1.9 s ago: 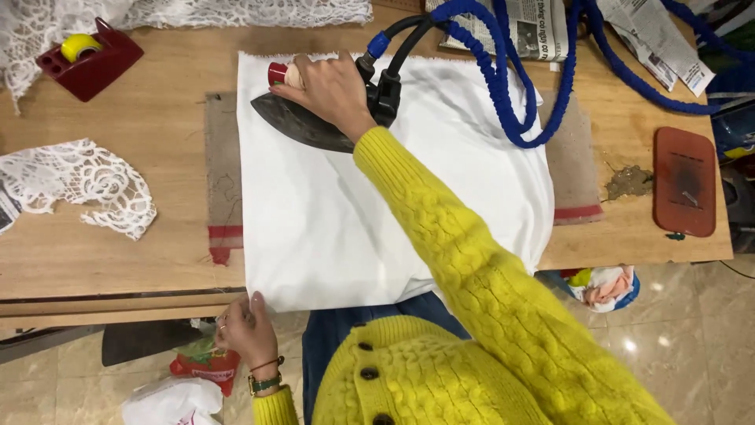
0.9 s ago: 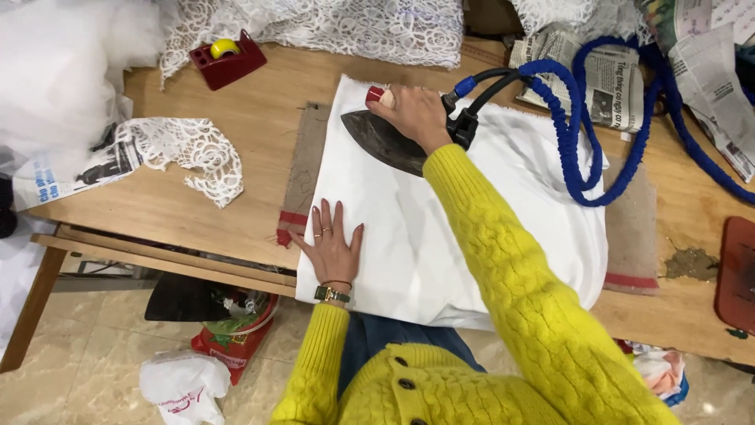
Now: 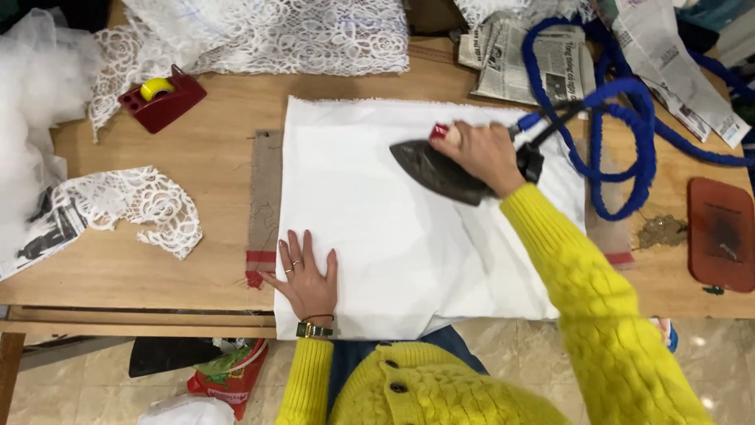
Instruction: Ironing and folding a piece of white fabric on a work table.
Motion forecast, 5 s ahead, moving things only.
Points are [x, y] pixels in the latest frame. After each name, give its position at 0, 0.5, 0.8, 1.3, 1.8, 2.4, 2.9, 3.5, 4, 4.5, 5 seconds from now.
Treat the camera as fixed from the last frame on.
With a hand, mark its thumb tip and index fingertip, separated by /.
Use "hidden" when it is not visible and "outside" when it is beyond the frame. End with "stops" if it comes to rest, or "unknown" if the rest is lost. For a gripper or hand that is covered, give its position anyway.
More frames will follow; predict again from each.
steam iron with red handle and blue hose: [458, 168] [475, 212] [523, 223] [537, 200] [535, 225] [553, 175] [555, 206] [546, 219] [529, 167] [532, 214] [542, 170]
right hand: [431, 144]/[457, 128] [452, 198]/[475, 177] [508, 204]/[535, 188] [524, 176]/[546, 168] [523, 211]/[545, 199] [543, 150]/[560, 150] [548, 198]/[559, 182] [538, 219]/[544, 200] [516, 142]/[532, 141] [520, 209]/[529, 181] [530, 153]/[547, 139]

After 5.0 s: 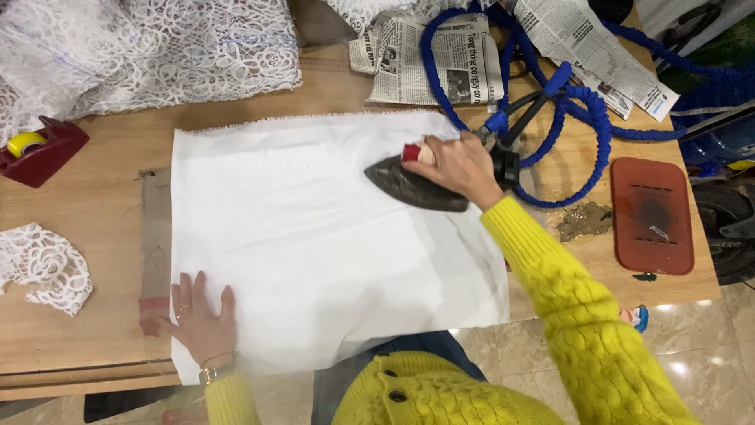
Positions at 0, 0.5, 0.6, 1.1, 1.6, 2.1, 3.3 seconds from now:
steam iron with red handle and blue hose: [433, 177] [444, 219] [454, 230] [593, 274] [672, 236] [652, 239] [652, 239]
left hand: [227, 290]/[202, 275] [227, 292]/[203, 276] [228, 291]/[203, 276] [229, 290]/[204, 275] [233, 290]/[207, 276] [218, 289]/[200, 276] [374, 233]/[389, 198]
right hand: [405, 165]/[430, 145] [427, 220]/[434, 201] [443, 232]/[448, 221] [582, 267]/[588, 264] [680, 225]/[677, 207] [541, 194]/[554, 167] [440, 289]/[490, 269]

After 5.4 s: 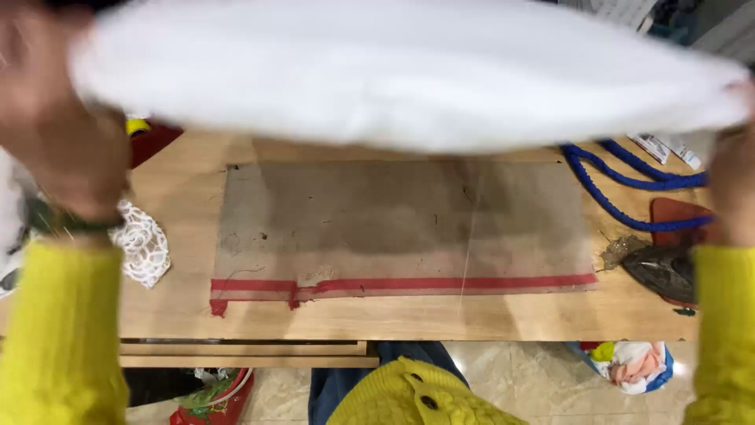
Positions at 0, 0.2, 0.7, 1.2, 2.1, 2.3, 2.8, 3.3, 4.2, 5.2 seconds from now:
white fabric piece: [395, 73] [369, 125] [384, 163] [382, 164] [384, 169] [390, 170] [397, 217] [404, 226] [409, 155] [396, 152]
left hand: [83, 103]/[93, 63] [177, 195]/[185, 174] [215, 251]/[221, 240] [216, 263]/[189, 256] [330, 286]/[320, 249] [378, 282]/[366, 230] [384, 329]/[371, 276] [339, 367]/[338, 371] [279, 96]/[244, 70] [251, 168]/[250, 171]
right hand: [713, 154]/[709, 111] [623, 196]/[606, 189] [552, 268]/[547, 257] [565, 276]/[564, 264] [607, 227]/[603, 224] [622, 212]/[619, 216] unknown

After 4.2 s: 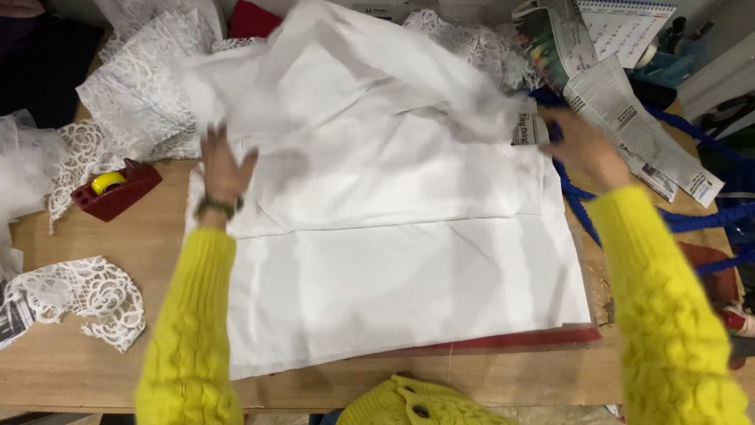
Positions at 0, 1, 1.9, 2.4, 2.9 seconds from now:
white fabric piece: [389, 207] [377, 201] [374, 207] [378, 209] [364, 221]
left hand: [252, 148]/[214, 123] [227, 218]/[227, 221] [219, 262]/[215, 269] [155, 264]/[152, 265] [151, 304]/[148, 301]
right hand: [538, 153]/[546, 110] [586, 182]/[588, 183] [576, 241]/[577, 244] [577, 247]/[583, 246] [540, 280]/[546, 263]

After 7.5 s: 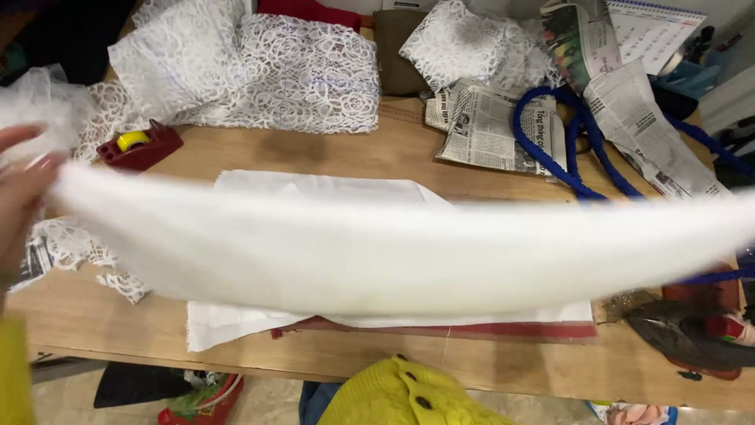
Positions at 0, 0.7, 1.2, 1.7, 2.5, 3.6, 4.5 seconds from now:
white fabric piece: [395, 248] [391, 186] [388, 147] [388, 180] [382, 189] [378, 188] [386, 190]

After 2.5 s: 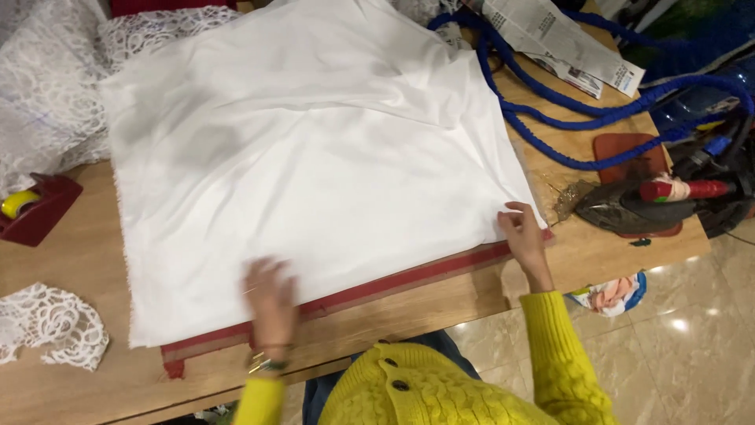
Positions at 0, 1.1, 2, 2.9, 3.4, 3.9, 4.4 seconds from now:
white fabric piece: [319, 165] [311, 166] [321, 165] [329, 172] [326, 190] [323, 171] [287, 35]
left hand: [290, 277]/[287, 264] [499, 194]/[504, 192] [358, 281]/[338, 257] [181, 314]/[180, 318] [179, 331]/[174, 333] [154, 314]/[164, 314] outside
right hand: [502, 215]/[506, 207] [494, 245]/[486, 247] [528, 220]/[540, 214] [540, 216]/[543, 208] [562, 226]/[559, 219] [588, 198]/[600, 182] [645, 2]/outside

